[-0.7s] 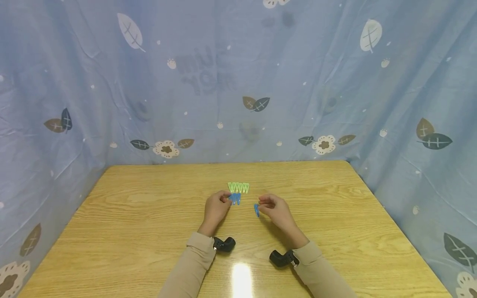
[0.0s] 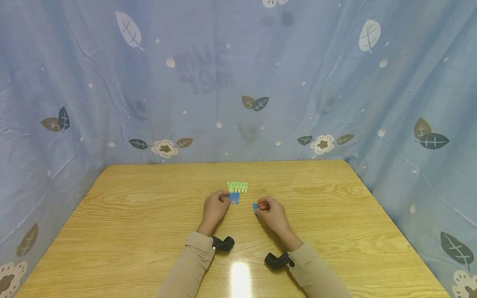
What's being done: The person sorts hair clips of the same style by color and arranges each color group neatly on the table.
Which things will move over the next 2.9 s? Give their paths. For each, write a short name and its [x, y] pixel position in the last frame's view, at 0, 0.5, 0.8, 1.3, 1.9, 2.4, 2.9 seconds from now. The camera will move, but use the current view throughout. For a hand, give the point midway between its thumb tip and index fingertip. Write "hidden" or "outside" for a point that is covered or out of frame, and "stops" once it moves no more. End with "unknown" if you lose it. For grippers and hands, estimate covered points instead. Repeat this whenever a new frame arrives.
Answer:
blue hair clip: [256, 208] [256, 207] [255, 207] [253, 204] [248, 202] [243, 198] [241, 198]
right hand: [258, 208] [257, 209] [257, 209] [255, 205] [250, 202] [244, 198] [243, 199]

